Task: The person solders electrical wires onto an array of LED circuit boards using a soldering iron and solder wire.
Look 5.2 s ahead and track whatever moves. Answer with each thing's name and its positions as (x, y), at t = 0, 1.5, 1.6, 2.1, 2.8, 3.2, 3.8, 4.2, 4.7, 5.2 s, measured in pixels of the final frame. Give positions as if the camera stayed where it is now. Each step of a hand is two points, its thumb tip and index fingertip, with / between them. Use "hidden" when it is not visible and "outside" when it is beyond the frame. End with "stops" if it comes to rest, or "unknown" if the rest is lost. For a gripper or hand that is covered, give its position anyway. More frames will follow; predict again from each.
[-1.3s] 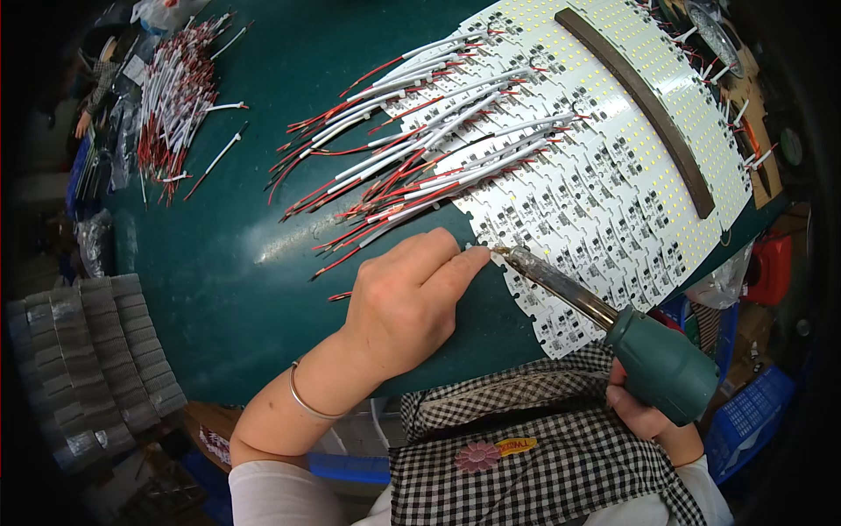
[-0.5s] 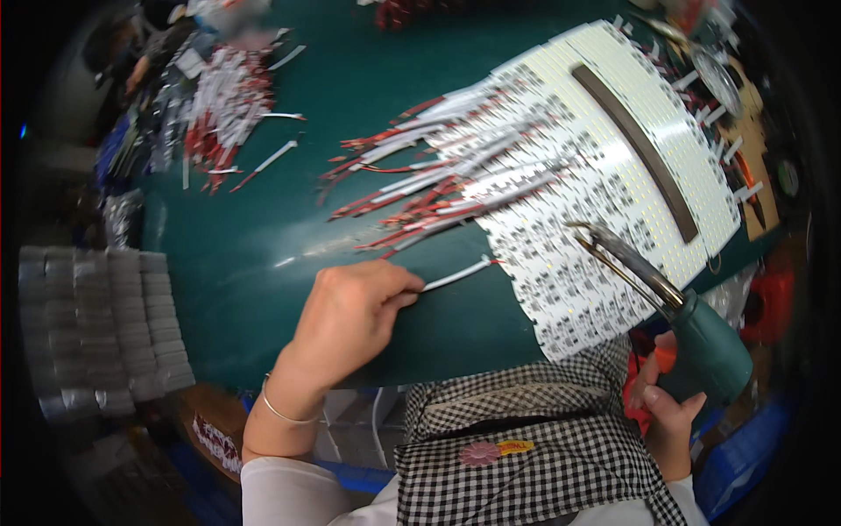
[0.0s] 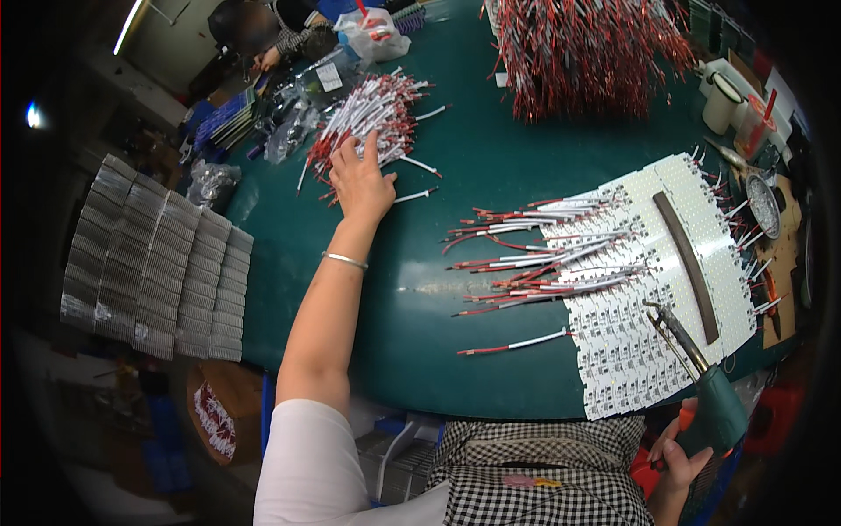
green soldering gun: (707, 385) (701, 379) (703, 377) (704, 368) (700, 378) (685, 414) (660, 418) (647, 415) (642, 417) (662, 413)
bunch of white-sleeved wires: (364, 142) (395, 201) (375, 188) (360, 236) (376, 207) (569, 368) (558, 348) stops
white-sleeved red and black wire: hidden hidden hidden (421, 274) (447, 287) stops
left hand: (390, 176)/(372, 137) (418, 189)/(414, 184) (400, 181)/(394, 179) (377, 216)/(368, 200) (409, 185)/(406, 165) (543, 360)/(586, 339) (529, 345)/(571, 326) stops
right hand: (672, 439)/(694, 393) (671, 438)/(689, 394) (673, 435)/(693, 392) (673, 433)/(689, 387) (668, 442)/(685, 398) (657, 466)/(682, 419) (625, 473)/(645, 426) (616, 470)/(619, 449) (618, 466)/(625, 439) (623, 465)/(646, 421)

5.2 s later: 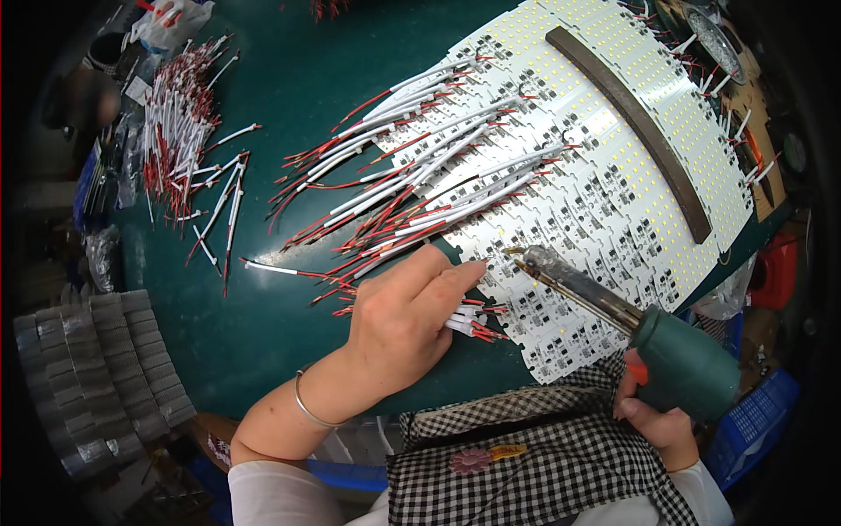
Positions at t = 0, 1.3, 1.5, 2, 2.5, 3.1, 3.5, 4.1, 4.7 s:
green soldering gun: (649, 331) (665, 335) (659, 348) (630, 354) (671, 341) (704, 329) (685, 330) (669, 335) (648, 337)
bunch of white-sleeved wires: (457, 317) (460, 318) (456, 314) (460, 322) (468, 330) (419, 306) (484, 307) (492, 312) (484, 307)
left hand: (438, 299)/(479, 265) (447, 292)/(478, 265) (449, 295)/(483, 270) (452, 300)/(486, 276) (447, 311)/(487, 275) (439, 274)/(427, 250) (462, 287)/(497, 257) stops
right hand: (613, 406)/(629, 346) (619, 416)/(639, 350) (617, 420)/(639, 360) (604, 414)/(609, 391) (616, 420)/(629, 378) (655, 407)/(672, 337) (640, 411)/(659, 344) (623, 417)/(644, 357) (611, 401)/(617, 365)

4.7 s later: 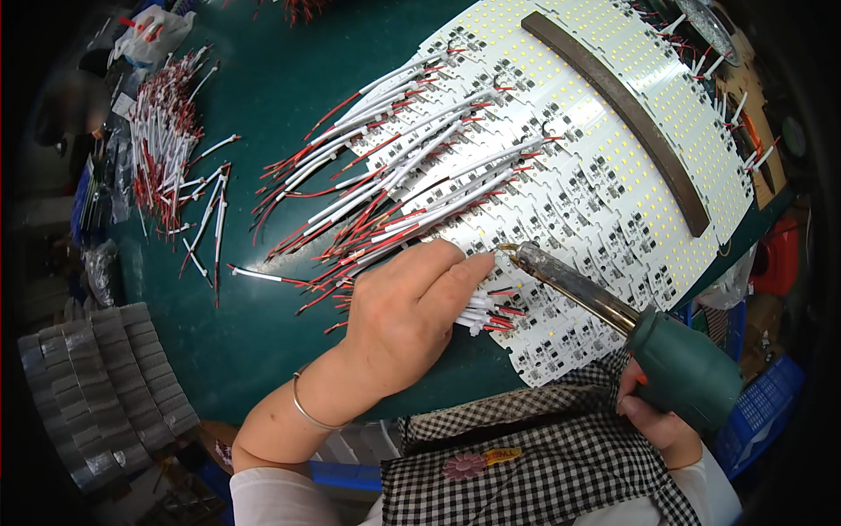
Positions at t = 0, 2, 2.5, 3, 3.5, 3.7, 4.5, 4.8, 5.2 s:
green soldering gun: (647, 333) (649, 358) (707, 338) (706, 328) (676, 328) (662, 326) (680, 318) (689, 321) (671, 349)
bunch of white-sleeved wires: (469, 310) (476, 321) (473, 314) (487, 306) (491, 301) (493, 305) (495, 316) (499, 304) (489, 309)
left hand: (446, 292)/(486, 257) (463, 296)/(494, 269) (452, 300)/(491, 270) (467, 279)/(499, 250) (474, 281)/(504, 248) (476, 278)/(504, 246) (480, 280)/(506, 247) (481, 279)/(505, 245) (485, 284)/(511, 255)
right hand: (609, 399)/(615, 363) (617, 416)/(627, 378) (659, 416)/(676, 345) (660, 408)/(669, 340) (636, 407)/(656, 348) (626, 400)/(647, 348) (633, 389)/(642, 347) (644, 401)/(666, 333) (629, 419)/(650, 366)

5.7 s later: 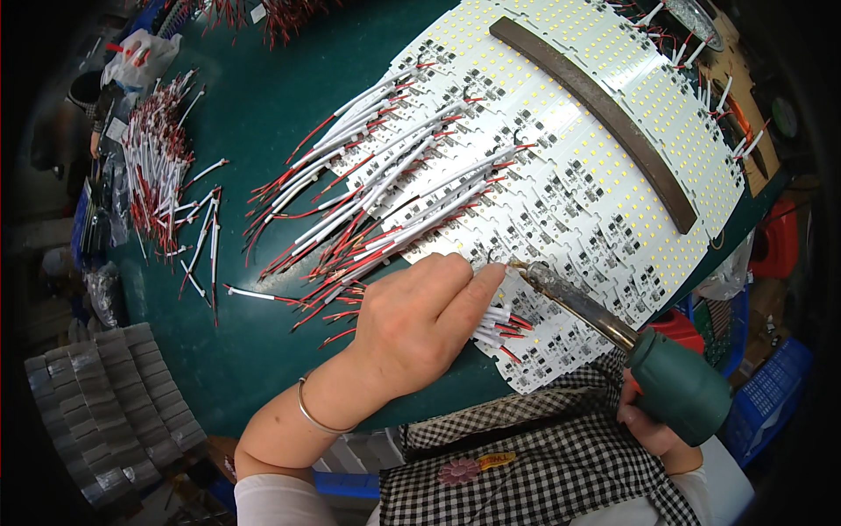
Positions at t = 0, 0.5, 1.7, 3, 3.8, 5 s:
green soldering gun: (644, 351) (695, 329) (668, 328) (678, 320) (662, 347) (741, 341)
bunch of white-sleeved wires: (481, 325) (481, 323) (470, 313) (478, 312) (476, 306) (422, 289)
left hand: (475, 295)/(492, 266) (460, 310)/(492, 268) (462, 288)/(495, 251) (463, 299)/(497, 251) (455, 285)/(506, 256) (442, 254)/(450, 220)
right hand: (612, 411)/(621, 385) (648, 410)/(665, 337) (628, 410)/(649, 347) (636, 399)/(654, 334) (623, 419)/(637, 372) (694, 393)/(718, 339)

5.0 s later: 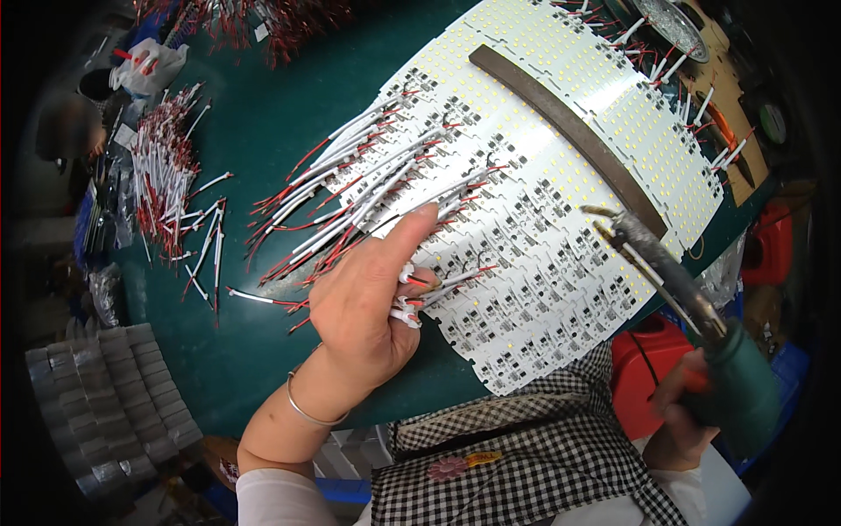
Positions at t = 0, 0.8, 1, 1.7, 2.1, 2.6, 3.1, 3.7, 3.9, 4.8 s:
green soldering gun: (723, 345) (664, 333) (660, 331) (668, 322) (657, 324) (651, 324) (672, 305) (639, 311) (638, 314) (650, 355)
bunch of white-sleeved wires: (406, 296) (465, 292) (471, 297) (482, 294) (485, 297) (489, 296) (485, 303) (482, 301) (482, 301) (473, 304)
left hand: (424, 265)/(431, 235) (434, 281)/(484, 241) (440, 285)/(484, 246) (459, 289)/(487, 251) (463, 288)/(484, 251) (470, 286)/(487, 251) (471, 290)/(488, 255) (468, 288)/(485, 253) (470, 287)/(487, 252) (456, 292)/(497, 261)
right hand: (675, 396)/(700, 343) (622, 406)/(641, 351) (621, 402)/(638, 352) (628, 398)/(646, 338) (620, 400)/(638, 339) (614, 399)/(629, 344) (635, 393)/(648, 331) (620, 388)/(630, 326) (619, 383)/(635, 320) (618, 413)/(625, 382)

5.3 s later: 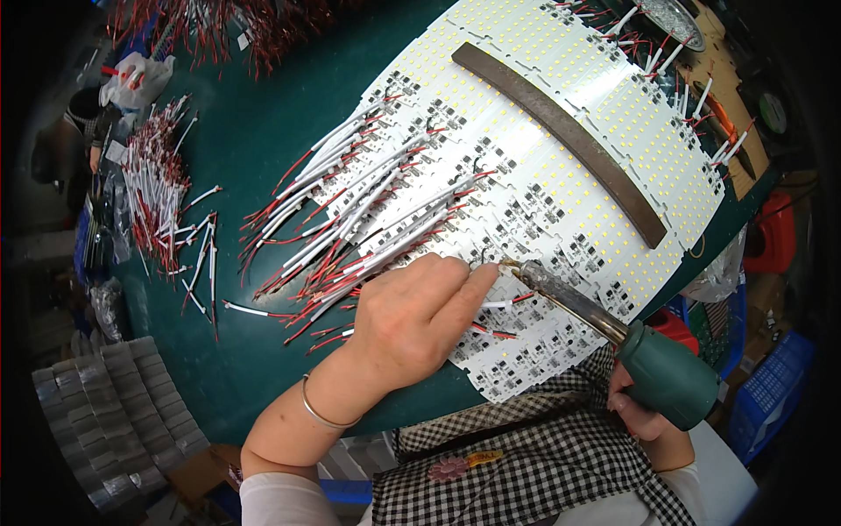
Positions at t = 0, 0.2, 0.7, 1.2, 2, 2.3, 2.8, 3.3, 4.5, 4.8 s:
green soldering gun: (633, 343) (669, 333) (770, 327) (679, 325) (646, 322) (640, 319) (672, 316) (661, 349) (720, 331) (729, 327)
bunch of white-sleeved wires: (474, 314) (477, 315) (439, 292) (455, 288) (461, 304) (460, 303) (462, 306) (460, 302) (465, 301) (442, 267)
left hand: (467, 298)/(488, 266) (463, 304)/(489, 267) (453, 266)/(476, 247) (454, 280)/(491, 245) (454, 296)/(491, 245) (455, 298)/(490, 246) (447, 297)/(493, 245) (445, 286)/(505, 252) (453, 286)/(498, 258) (446, 260)/(451, 250)
right hand: (609, 401)/(613, 378) (639, 394)/(639, 351) (733, 386)/(752, 336) (643, 405)/(667, 339) (617, 392)/(634, 342) (618, 388)/(627, 338) (630, 397)/(652, 334) (625, 409)/(649, 364) (676, 372)/(717, 332) (678, 396)/(712, 330)

